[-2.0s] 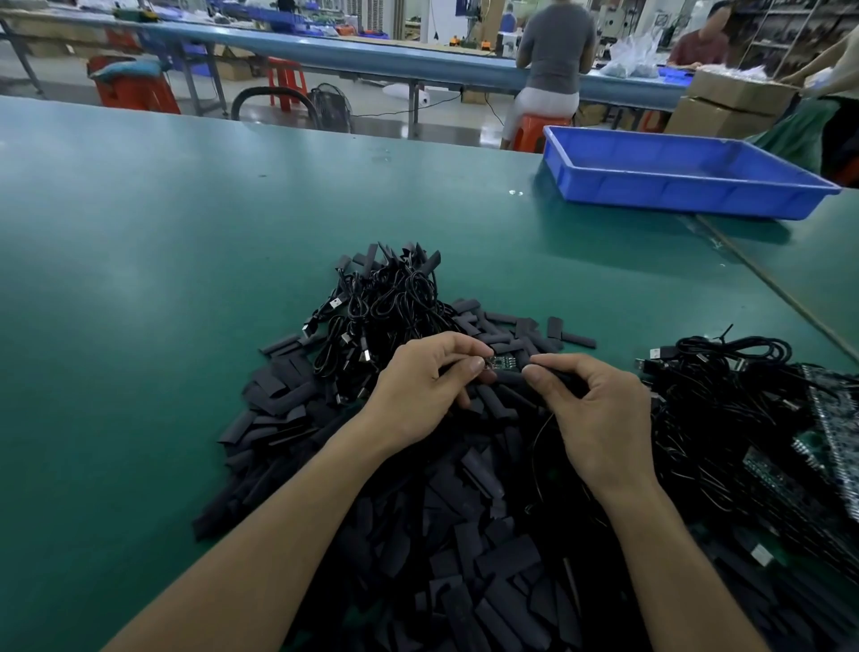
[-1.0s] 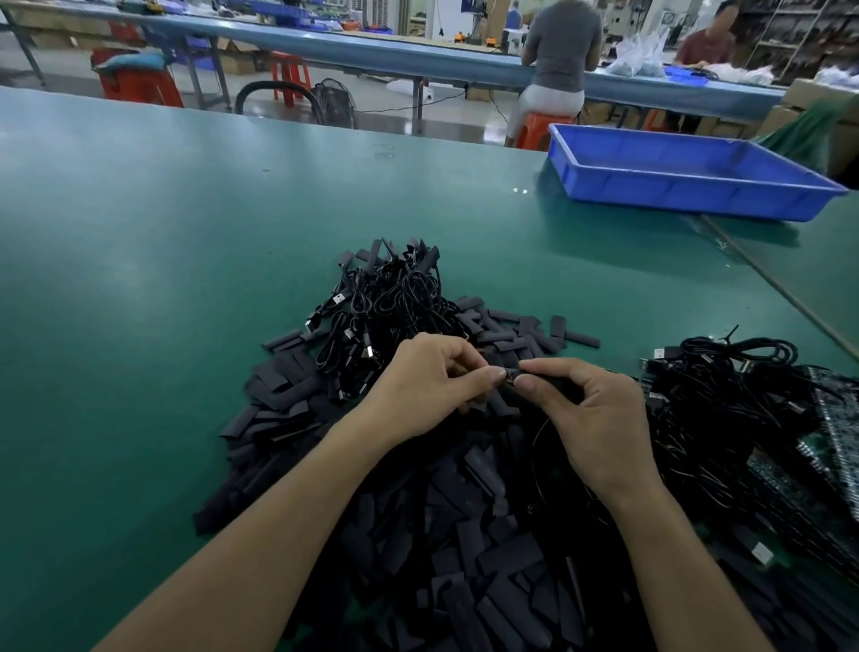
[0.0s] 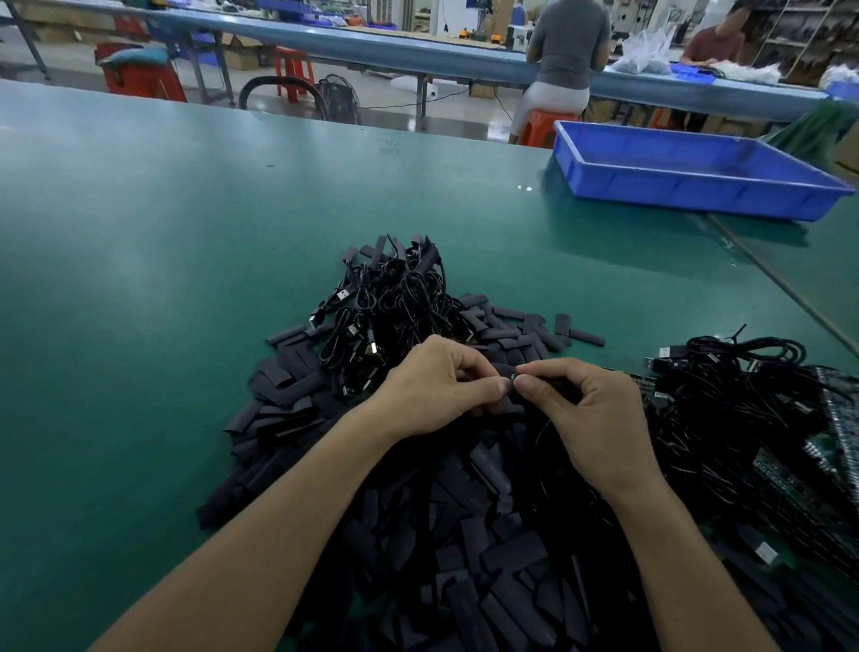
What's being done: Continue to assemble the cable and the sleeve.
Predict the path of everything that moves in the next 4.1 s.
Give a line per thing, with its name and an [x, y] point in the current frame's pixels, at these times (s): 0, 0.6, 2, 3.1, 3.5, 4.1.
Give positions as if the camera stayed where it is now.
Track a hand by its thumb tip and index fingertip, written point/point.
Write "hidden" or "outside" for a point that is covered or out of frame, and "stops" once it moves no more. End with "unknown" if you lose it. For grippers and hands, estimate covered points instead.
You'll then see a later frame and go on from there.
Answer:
black sleeve: [545, 384] [521, 360] [539, 384] [543, 394] [537, 381] [529, 360]
right hand: [513, 384]/[513, 371] [520, 372]/[539, 332] [514, 395]/[523, 357] [517, 396]/[515, 378] [510, 387]/[520, 349] [536, 367]/[551, 339]

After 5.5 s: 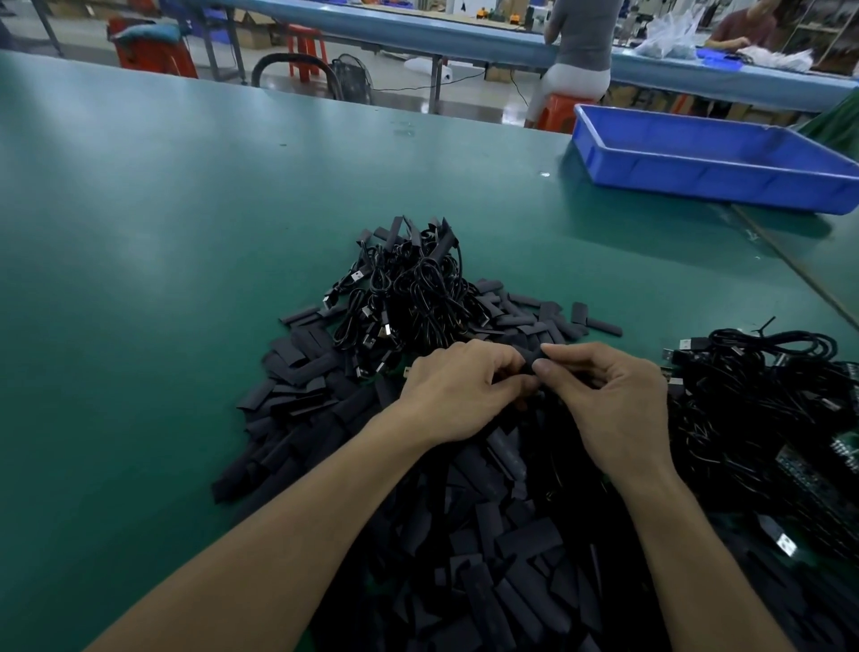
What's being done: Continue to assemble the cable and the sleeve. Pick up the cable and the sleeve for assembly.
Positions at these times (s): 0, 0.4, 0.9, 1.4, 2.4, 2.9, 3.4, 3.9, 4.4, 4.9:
black sleeve: [534, 359] [542, 351] [540, 354] [547, 351] [473, 265] [441, 227] stops
black USB cable with small circuit board: hidden hidden hidden hidden hidden [580, 354] [575, 356] [538, 304] [459, 215] [503, 342]
green circuit board strip with attached cables: hidden hidden hidden hidden [597, 372] [625, 365] [623, 368] [682, 331] [648, 342] [654, 361]
left hand: [536, 371]/[518, 386] [536, 362]/[529, 376] [542, 376]/[533, 379] [534, 362]/[522, 381] [470, 232]/[461, 191] [583, 365]/[571, 362] [575, 364]/[571, 367] [527, 269]/[530, 284] [480, 193]/[496, 188] [502, 340]/[502, 344]
right hand: [530, 365]/[540, 345] [541, 360]/[553, 337] [540, 362]/[557, 326] [546, 359]/[559, 334] [586, 366]/[583, 362] [584, 356]/[586, 363] [581, 364]/[578, 372] [676, 312]/[676, 316] [605, 351]/[617, 304] [521, 372]/[548, 371]

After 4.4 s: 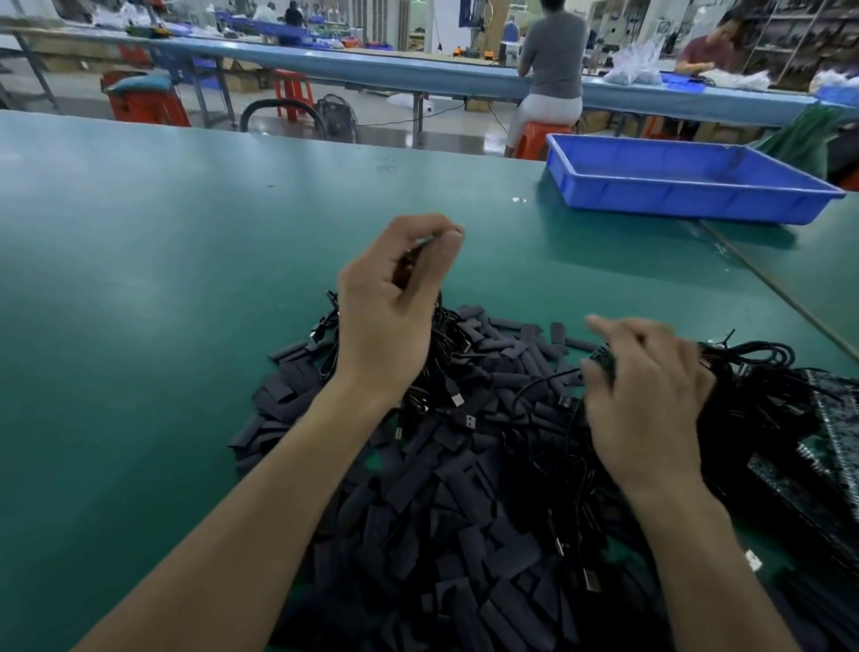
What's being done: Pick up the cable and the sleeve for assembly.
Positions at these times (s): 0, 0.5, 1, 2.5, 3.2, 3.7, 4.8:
black USB cable with small circuit board: [427, 255] [482, 367] [486, 366] [497, 378] [498, 383] [502, 390] [499, 390]
black sleeve: hidden [515, 381] [528, 372] [542, 385] [541, 392] stops
left hand: [445, 234]/[458, 230] [481, 365]/[481, 369] [481, 368]/[482, 370] [490, 376]/[490, 383] [490, 375]/[494, 382] [499, 391]/[500, 390] [493, 387]/[498, 403]
right hand: [580, 370]/[588, 324] [502, 395]/[530, 392] [526, 377]/[530, 374] [523, 387]/[523, 367] [519, 398]/[518, 372] [510, 408]/[507, 382] [512, 403]/[516, 376]

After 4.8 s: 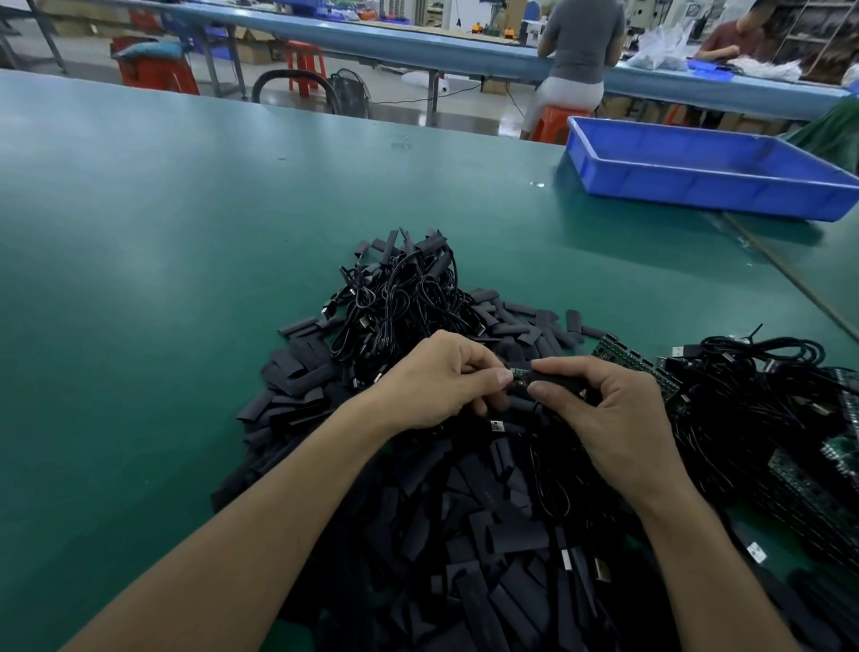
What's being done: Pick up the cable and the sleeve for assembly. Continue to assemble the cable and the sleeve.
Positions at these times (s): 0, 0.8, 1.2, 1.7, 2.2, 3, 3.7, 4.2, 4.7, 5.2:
black USB cable with small circuit board: [514, 375] [518, 379] [516, 379] [517, 385] [510, 369] [505, 365] [509, 368] [407, 203] hidden hidden
black sleeve: [557, 383] [557, 386] [552, 385] [552, 386] [537, 360] [528, 357] [526, 353] [431, 169] [426, 230] [426, 230]
green circuit board strip with attached cables: [639, 364] [639, 364] [639, 364] [639, 364] [639, 364] [639, 364] [639, 364] [616, 357] [620, 357] [611, 367]
left hand: [507, 372]/[512, 388] [515, 377]/[512, 394] [517, 375]/[504, 397] [511, 385]/[508, 400] [506, 368]/[505, 390] [503, 367]/[503, 382] [512, 369]/[510, 388] [399, 209]/[414, 191] [567, 315]/[564, 300] [567, 365]/[557, 360]
right hand: [527, 389]/[533, 361] [527, 387]/[531, 370] [525, 386]/[530, 366] [525, 384]/[528, 375] [537, 366]/[561, 336] [538, 369]/[552, 341] [544, 359]/[552, 329] [607, 362]/[631, 334] [601, 344]/[606, 344] [567, 361]/[575, 357]

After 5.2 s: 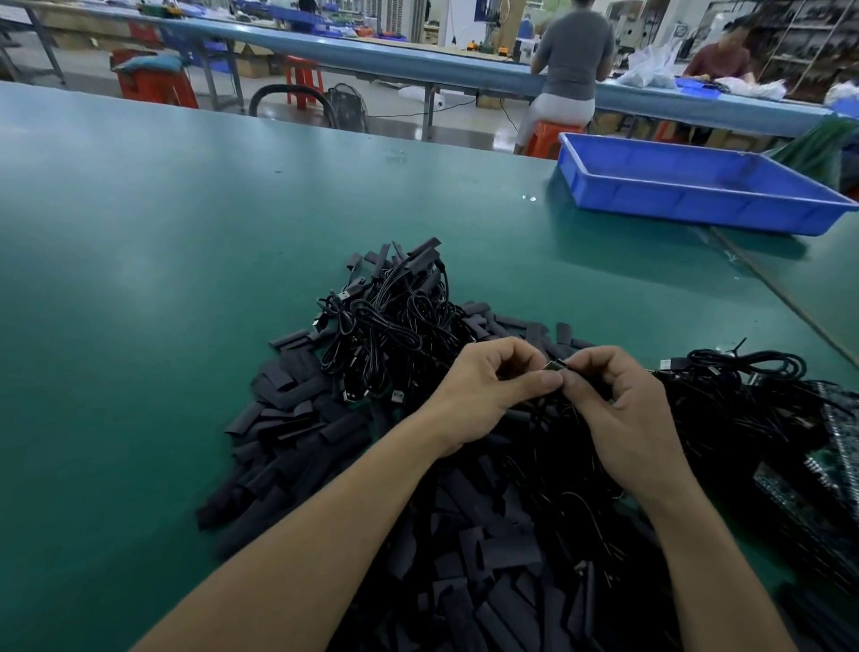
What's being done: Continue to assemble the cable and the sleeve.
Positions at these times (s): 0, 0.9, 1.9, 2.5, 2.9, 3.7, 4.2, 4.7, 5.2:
black USB cable with small circuit board: [556, 367] [482, 337] [517, 385] [494, 368] [496, 371] [499, 377] stops
green circuit board strip with attached cables: [597, 380] [613, 381] [624, 385] stops
left hand: [556, 378]/[545, 374] [497, 292]/[496, 304] [510, 375]/[511, 379] [484, 369]/[486, 377] [487, 370]/[487, 368] [488, 371]/[490, 376] [487, 366]/[490, 372] stops
right hand: [555, 374]/[563, 371] [609, 353]/[614, 356] [519, 400]/[524, 394] [537, 373]/[528, 371] [529, 386]/[529, 361] [526, 390]/[532, 364] [526, 384]/[529, 369] [521, 390]/[528, 363] [524, 390]/[528, 373]

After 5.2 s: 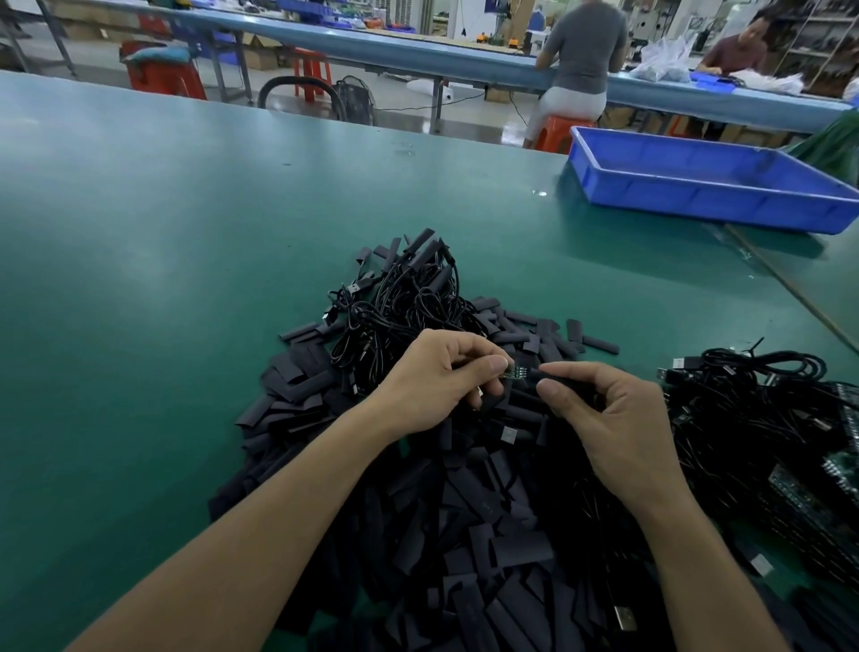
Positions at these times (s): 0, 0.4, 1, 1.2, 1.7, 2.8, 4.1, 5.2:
black USB cable with small circuit board: [515, 371] [516, 369] [516, 379] [514, 383] [518, 379] [517, 385] stops
black sleeve: [562, 384] [558, 383] [556, 391] [551, 393] [559, 389] [556, 392] [551, 397] [537, 370]
left hand: [497, 360]/[507, 367] [501, 361]/[508, 370] [503, 373]/[512, 376] [508, 380]/[512, 377] [507, 371]/[504, 388] [505, 383]/[504, 400] [515, 385]/[510, 405] [521, 388]/[512, 404]
right hand: [536, 387]/[540, 370] [535, 386]/[542, 362] [530, 399]/[533, 370] [522, 403]/[524, 375] [536, 391]/[539, 374] [530, 393]/[530, 376] [517, 399]/[524, 376] [552, 369]/[559, 346]

